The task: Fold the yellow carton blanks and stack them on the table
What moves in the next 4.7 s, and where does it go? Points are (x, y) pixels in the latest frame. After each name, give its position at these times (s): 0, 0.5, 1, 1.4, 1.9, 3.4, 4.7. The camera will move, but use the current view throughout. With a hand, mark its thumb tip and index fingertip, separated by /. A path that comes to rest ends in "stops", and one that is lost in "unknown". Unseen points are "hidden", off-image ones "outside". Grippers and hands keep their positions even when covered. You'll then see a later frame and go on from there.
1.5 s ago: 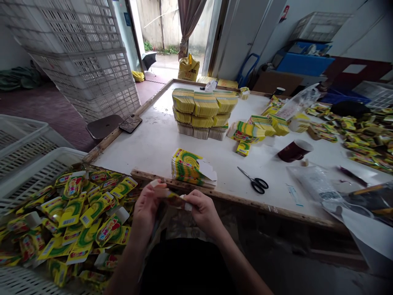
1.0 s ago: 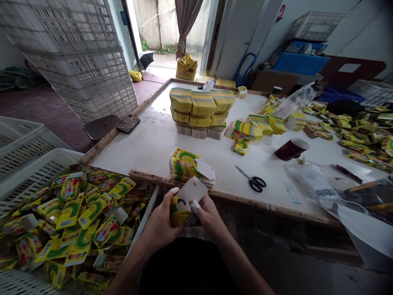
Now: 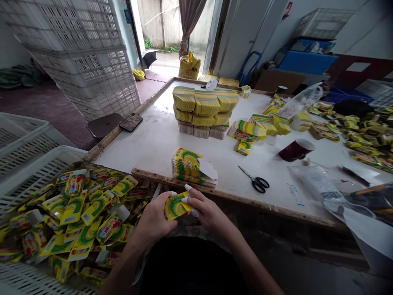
yellow carton blank: (177, 206) (177, 204) (106, 189) hidden hidden hidden hidden
yellow carton blank: (193, 161) (193, 161) (188, 159) (180, 166) (170, 194) (182, 203) (106, 201)
left hand: (176, 217)/(177, 196) (177, 214)/(174, 192) (110, 196)/(119, 197) (149, 193)/(157, 182) (155, 191)/(166, 183) (177, 216)/(179, 192) (143, 193)/(156, 189)
right hand: (189, 211)/(182, 201) (182, 210)/(181, 187) (201, 169)/(199, 156) (189, 183)/(191, 164) (173, 205)/(176, 190) (190, 204)/(182, 187) (200, 169)/(197, 156)

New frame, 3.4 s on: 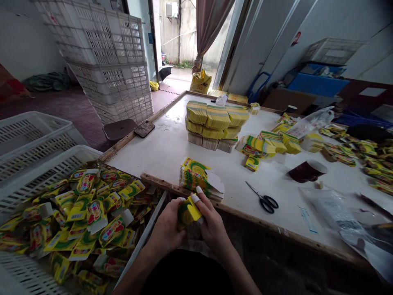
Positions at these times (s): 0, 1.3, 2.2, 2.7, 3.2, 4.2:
yellow carton blank: (189, 213) (119, 201) stops
yellow carton blank: (200, 174) (196, 170) (180, 198) (188, 211) (197, 216) (181, 207)
left hand: (183, 226)/(186, 201) (152, 198)/(163, 196) (176, 199)/(177, 195) (190, 229)/(187, 201) (192, 231)/(192, 213) (182, 217)/(178, 197)
right hand: (196, 215)/(191, 196) (208, 180)/(206, 167) (188, 210)/(186, 205) (190, 220)/(185, 207) (188, 216)/(188, 193) (182, 219)/(190, 188)

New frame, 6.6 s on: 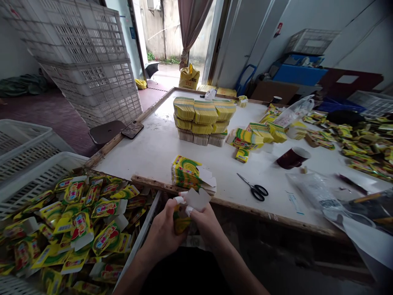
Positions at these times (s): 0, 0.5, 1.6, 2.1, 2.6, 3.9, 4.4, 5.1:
yellow carton blank: (189, 209) (177, 213) (99, 192) stops
yellow carton blank: (193, 170) (193, 170) (188, 168) (153, 204) (169, 204) (178, 211) (180, 211) (103, 207)
yellow carton blank: hidden hidden hidden (193, 170) (193, 170) (193, 170) (193, 170) (186, 165)
left hand: (186, 225)/(182, 200) (181, 223)/(175, 199) (127, 209)/(145, 199) (141, 195)/(157, 189) (160, 199)/(162, 196) (176, 219)/(172, 197) (177, 221)/(174, 195) (166, 205)/(149, 188)
right hand: (183, 205)/(179, 195) (184, 215)/(170, 205) (202, 178)/(198, 167) (166, 232)/(168, 205) (181, 211)/(176, 207) (184, 214)/(173, 201) (179, 224)/(175, 211) (197, 181)/(198, 165)

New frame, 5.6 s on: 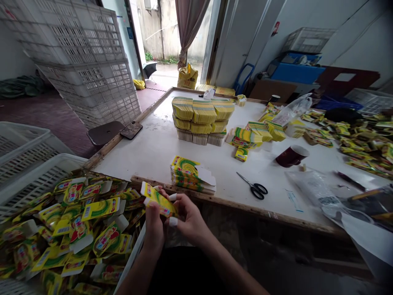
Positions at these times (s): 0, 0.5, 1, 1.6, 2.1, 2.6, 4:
yellow carton blank: (158, 199) (173, 216) (193, 214) (180, 209) (179, 211) (177, 209) (91, 228)
yellow carton blank: (192, 169) (192, 169) (192, 169) (192, 169) (192, 169) (192, 169) (175, 197)
left hand: (150, 198)/(163, 190) (150, 215)/(156, 182) (190, 229)/(185, 201) (176, 220)/(175, 198) (177, 223)/(176, 198) (177, 222)/(174, 195) (158, 201)/(172, 191)
right hand: (165, 225)/(170, 199) (188, 209)/(178, 211) (186, 208)/(180, 192) (184, 213)/(176, 193) (183, 222)/(177, 209) (180, 223)/(176, 195) (176, 213)/(176, 194)

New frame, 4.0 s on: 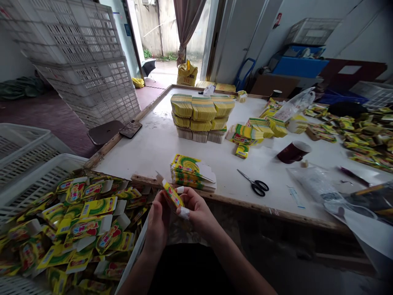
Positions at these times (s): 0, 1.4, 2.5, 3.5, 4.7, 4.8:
yellow carton blank: (173, 196) (182, 206) (180, 212) (121, 210) (117, 223) (117, 223)
yellow carton blank: (193, 167) (193, 167) (193, 167) (186, 165) (170, 195) (168, 201)
left hand: (156, 200)/(171, 189) (183, 227)/(178, 197) (183, 220)/(177, 197) (125, 209)/(143, 199) (161, 194)/(165, 193) (146, 193)/(156, 184)
right hand: (174, 211)/(175, 193) (181, 217)/(173, 213) (187, 213)/(173, 200) (200, 175)/(197, 162) (182, 204)/(178, 201) (185, 205)/(178, 202)

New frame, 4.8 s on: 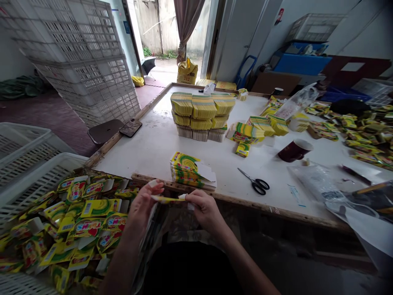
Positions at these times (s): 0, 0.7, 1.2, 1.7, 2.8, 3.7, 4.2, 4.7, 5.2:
yellow carton blank: (168, 199) (185, 203) (191, 205) (181, 207) (76, 230) (64, 245) stops
yellow carton blank: (192, 166) (192, 166) (192, 166) (192, 166) (186, 163) (174, 190) (174, 190) (179, 200) (183, 209)
left hand: (146, 191)/(156, 182) (190, 218)/(177, 191) (189, 218)/(183, 198) (180, 219)/(179, 195) (143, 200)/(154, 196) (165, 195)/(171, 189) (162, 195)/(165, 189) (186, 217)/(178, 195) (186, 218)/(181, 198)
right hand: (186, 203)/(178, 200) (191, 197)/(185, 188) (185, 199)/(181, 192) (187, 211)/(176, 193) (199, 173)/(194, 162) (181, 200)/(179, 192) (180, 204)/(177, 201) (185, 208)/(196, 178) (182, 213)/(178, 191)

